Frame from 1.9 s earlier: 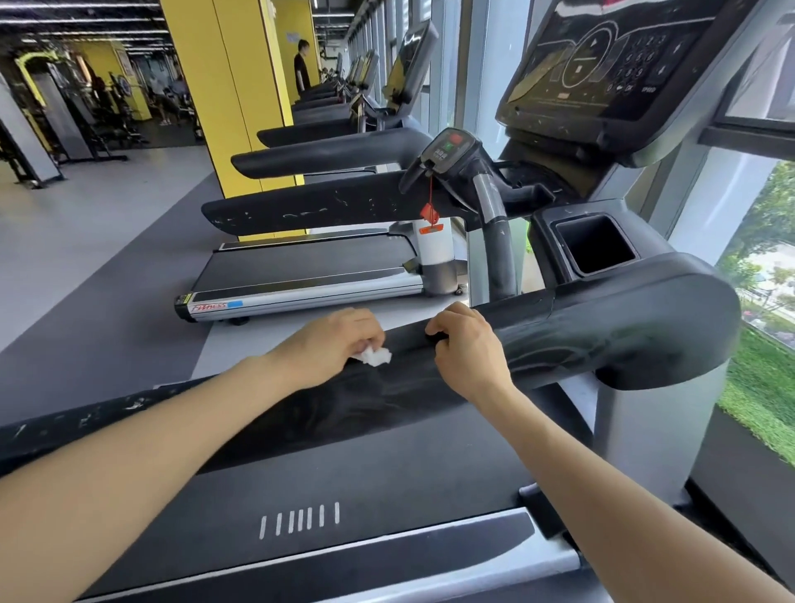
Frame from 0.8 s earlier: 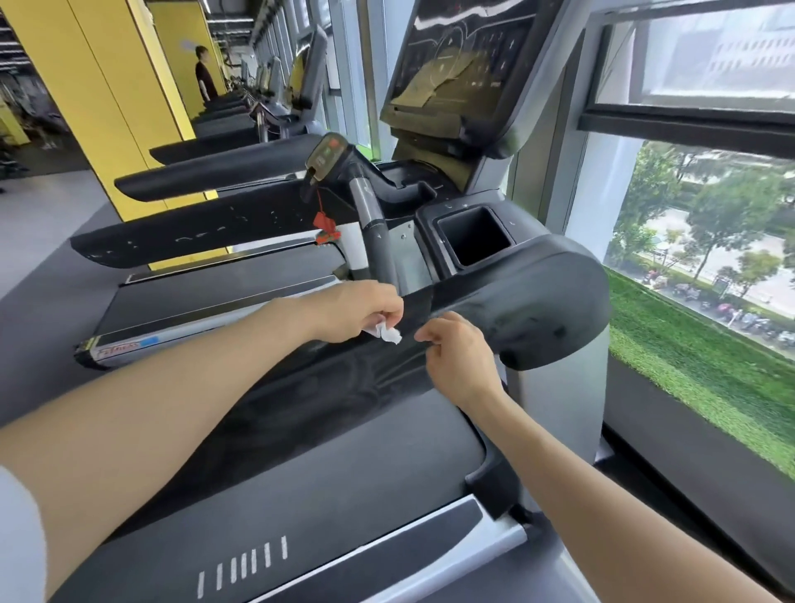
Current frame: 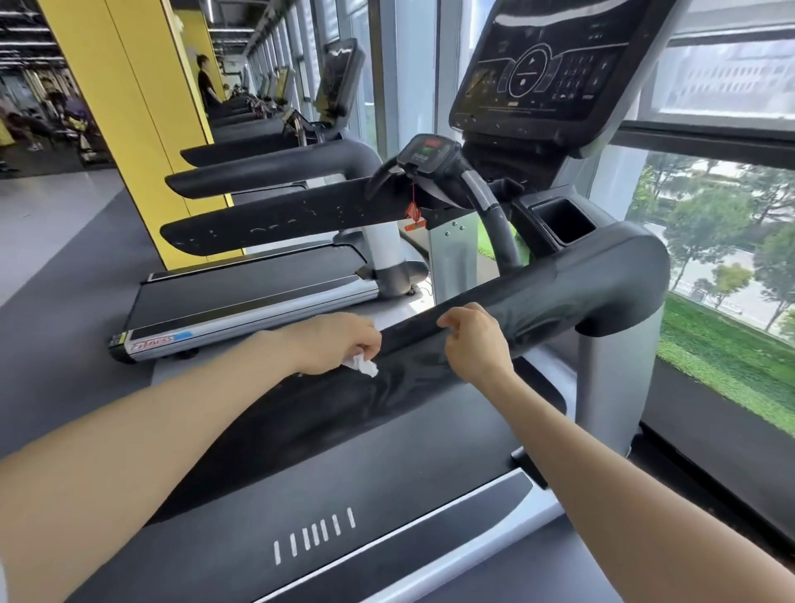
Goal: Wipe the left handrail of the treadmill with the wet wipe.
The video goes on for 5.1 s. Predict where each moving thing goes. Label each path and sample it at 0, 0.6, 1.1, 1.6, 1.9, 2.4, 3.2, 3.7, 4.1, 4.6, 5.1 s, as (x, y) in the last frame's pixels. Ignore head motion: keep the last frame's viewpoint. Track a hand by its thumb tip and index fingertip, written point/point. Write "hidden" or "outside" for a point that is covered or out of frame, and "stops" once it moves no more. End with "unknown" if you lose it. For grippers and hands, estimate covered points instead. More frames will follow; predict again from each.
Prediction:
white wet wipe: (363, 366) (467, 293) (437, 328) (345, 370) (390, 342) (388, 335) (305, 373) (328, 364) (305, 360) (301, 368) (307, 374)
left hand: (351, 349)/(360, 361) (456, 279)/(465, 285) (420, 315)/(437, 325) (338, 358)/(344, 365) (380, 333)/(385, 336) (368, 326)/(379, 326) (285, 366)/(296, 368) (309, 354)/(318, 354) (291, 352)/(298, 355) (281, 357)/(291, 357) (290, 367)/(296, 368)
right hand: (462, 329)/(440, 318) (507, 316)/(484, 301) (483, 320)/(459, 309) (443, 331)/(420, 322) (438, 331)/(423, 324) (432, 337)/(419, 326) (390, 356)/(372, 349) (406, 349)/(386, 339) (401, 349)/(380, 339) (387, 352)/(367, 347) (387, 357)/(367, 347)

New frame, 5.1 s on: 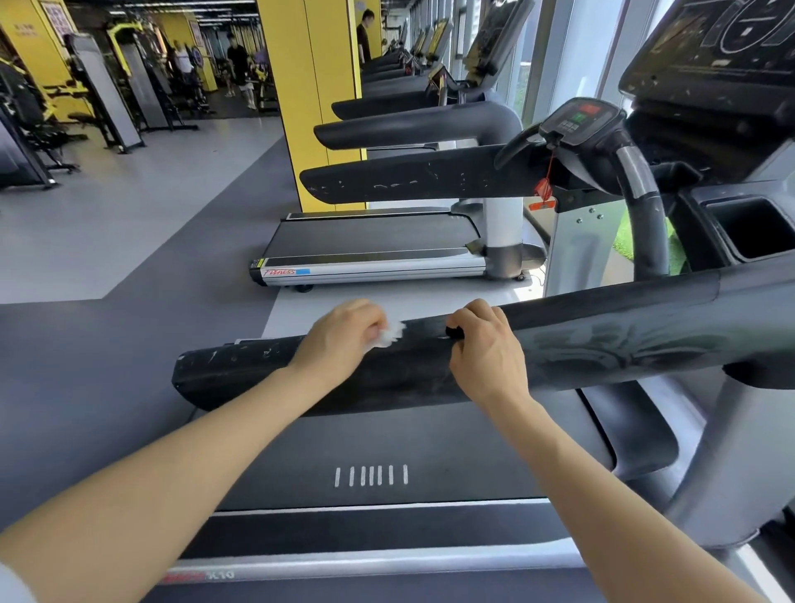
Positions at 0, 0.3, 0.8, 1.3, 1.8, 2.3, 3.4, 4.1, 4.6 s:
white wet wipe: (389, 334) (422, 331) (422, 343) (410, 338) (416, 324) (396, 326) (329, 335) (310, 351) (331, 345)
left hand: (375, 324)/(380, 326) (402, 320)/(408, 322) (406, 339)/(413, 338) (387, 335)/(397, 337) (396, 315)/(411, 320) (377, 316)/(391, 321) (311, 324)/(323, 328) (295, 346)/(299, 348) (321, 335)/(323, 340)
right hand: (472, 340)/(454, 324) (472, 343)/(455, 328) (472, 343)/(454, 328) (473, 345)/(454, 328) (475, 346)/(453, 326) (445, 340)/(425, 325) (393, 356)/(376, 342) (391, 353)/(374, 343) (391, 349)/(374, 341)

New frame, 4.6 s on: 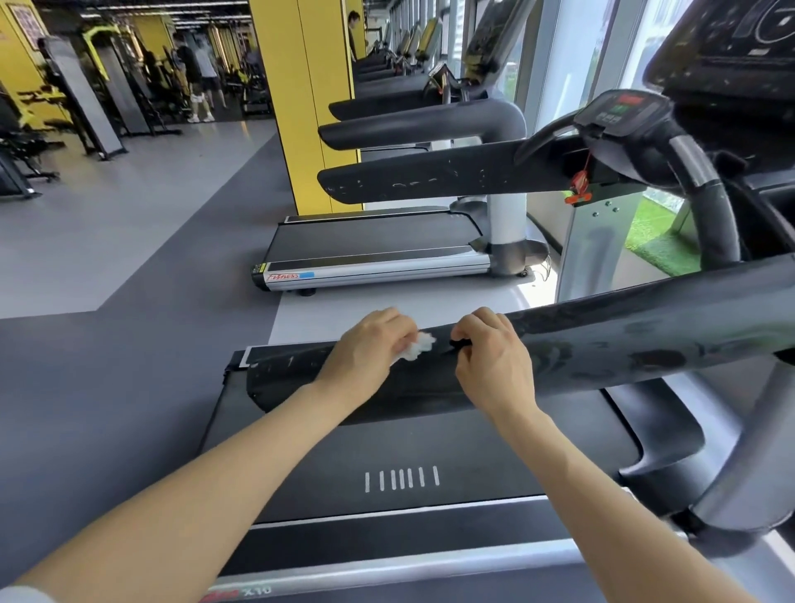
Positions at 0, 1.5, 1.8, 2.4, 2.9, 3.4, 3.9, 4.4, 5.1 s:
white wet wipe: (417, 346) (467, 336) (479, 303) (505, 312) (366, 345) (442, 319) (525, 306) (453, 318) (282, 350)
left hand: (406, 336)/(408, 341) (443, 332)/(454, 335) (474, 310)/(477, 309) (377, 332)/(390, 321) (285, 363)/(298, 349) (357, 337)/(366, 315) (382, 323)/(392, 305) (337, 331)/(349, 316) (264, 378)/(276, 350)
right hand: (479, 347)/(459, 340) (513, 348)/(490, 335) (478, 319)/(469, 315) (543, 332)/(518, 329) (389, 363)/(373, 331) (471, 324)/(458, 334) (551, 303)/(538, 311) (485, 330)/(466, 320) (295, 365)/(290, 352)

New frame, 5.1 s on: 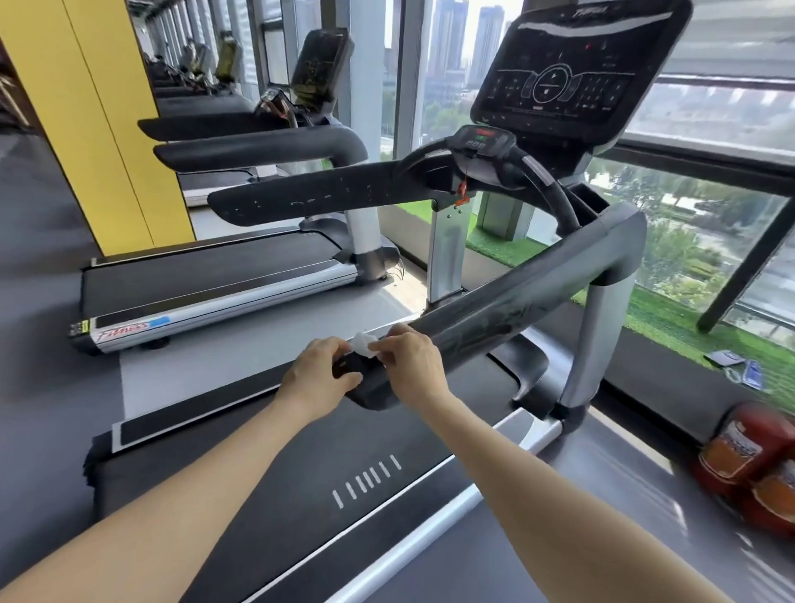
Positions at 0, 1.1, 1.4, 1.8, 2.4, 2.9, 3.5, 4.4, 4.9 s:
white wet wipe: (363, 343) (363, 346) (355, 370) (429, 319) (471, 300) (356, 364) (334, 365) (346, 358) (367, 361)
left hand: (357, 372)/(350, 347) (357, 386)/(346, 357) (366, 383)/(356, 343) (430, 316)/(429, 324) (397, 306)/(398, 304) (331, 364)/(337, 356) (327, 383)/(338, 365) (326, 391)/(335, 374) (324, 397)/(332, 376)
right hand: (385, 350)/(369, 343) (370, 349)/(369, 349) (368, 368)/(355, 363) (449, 344)/(433, 318) (498, 308)/(475, 292) (387, 370)/(360, 359) (335, 376)/(334, 367) (345, 350)/(344, 352) (389, 365)/(365, 356)

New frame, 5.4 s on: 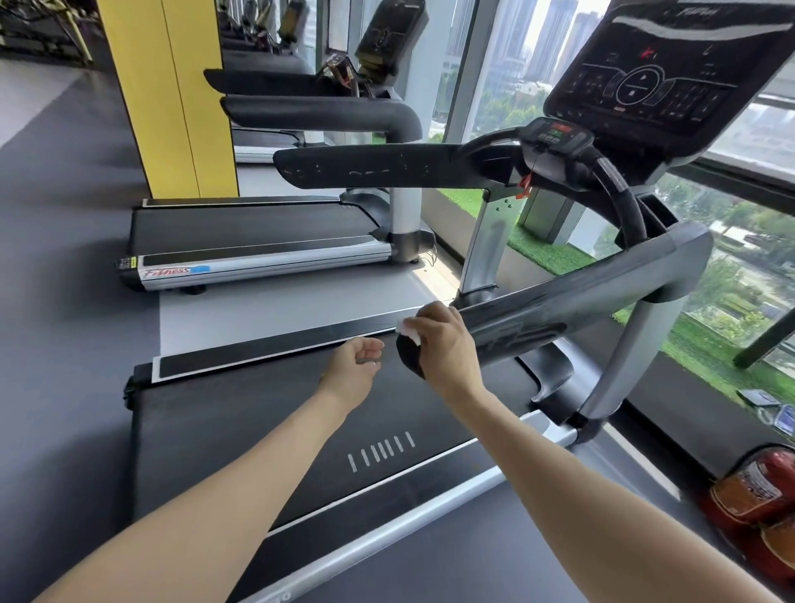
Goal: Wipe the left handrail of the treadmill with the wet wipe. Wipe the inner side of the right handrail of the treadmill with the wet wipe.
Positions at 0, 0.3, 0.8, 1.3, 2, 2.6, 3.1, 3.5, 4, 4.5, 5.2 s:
white wet wipe: (409, 331) (397, 347) (395, 368) (403, 358) (375, 286) (340, 231) (388, 180) (473, 175) (543, 203) (581, 269) (629, 264)
left hand: (372, 364)/(382, 347) (377, 369)/(387, 351) (360, 380)/(373, 362) (352, 366)/(358, 353) (354, 290)/(352, 290) (335, 229)/(335, 223) (391, 171)/(388, 172) (473, 175)/(473, 178) (543, 203)/(543, 201) (585, 259)/(586, 266) (620, 268)/(633, 272)
right hand: (411, 340)/(403, 339) (413, 358)/(409, 361) (419, 377)/(405, 378) (427, 375)/(418, 371) (379, 287)/(384, 286) (338, 231)/(344, 230) (394, 182)/(395, 181) (480, 178)/(480, 174) (555, 206)/(549, 206) (595, 260)/(591, 263) (603, 248)/(599, 265)

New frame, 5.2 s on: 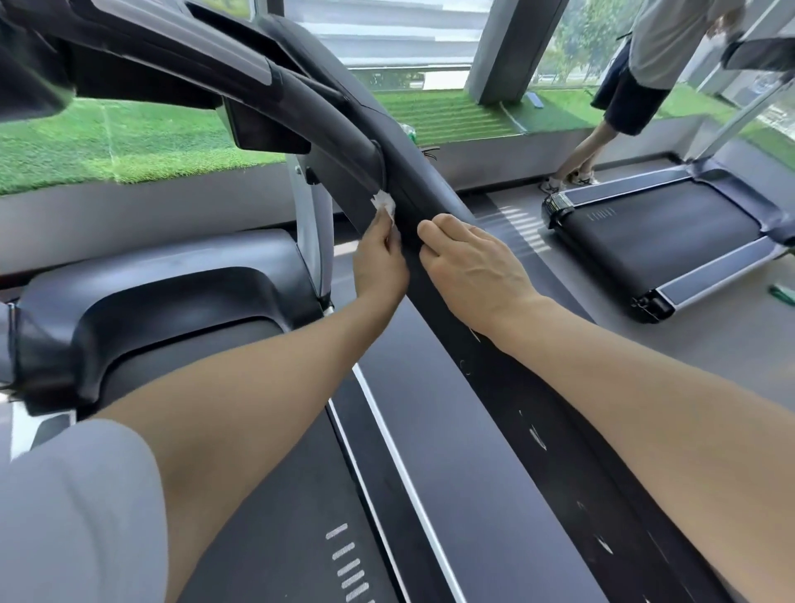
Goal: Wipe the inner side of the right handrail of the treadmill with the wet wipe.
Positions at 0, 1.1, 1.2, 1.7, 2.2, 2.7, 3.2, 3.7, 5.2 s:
white wet wipe: (384, 204) (416, 276) (394, 229) (377, 234) (369, 228) (373, 229) (375, 224) (388, 201) (365, 226)
left hand: (394, 224)/(392, 207) (428, 306)/(426, 272) (407, 258)/(400, 230) (392, 250)/(390, 242) (380, 248)/(379, 238) (386, 247)/(378, 224) (373, 237)/(378, 236) (390, 224)/(389, 194) (363, 257)/(378, 261)
right hand: (441, 257)/(432, 271) (437, 266)/(431, 272) (439, 263)/(430, 263) (438, 264)/(429, 268) (439, 261)/(428, 267) (439, 261)/(429, 268) (443, 261)/(431, 272) (437, 264)/(426, 268) (450, 284)/(435, 277)

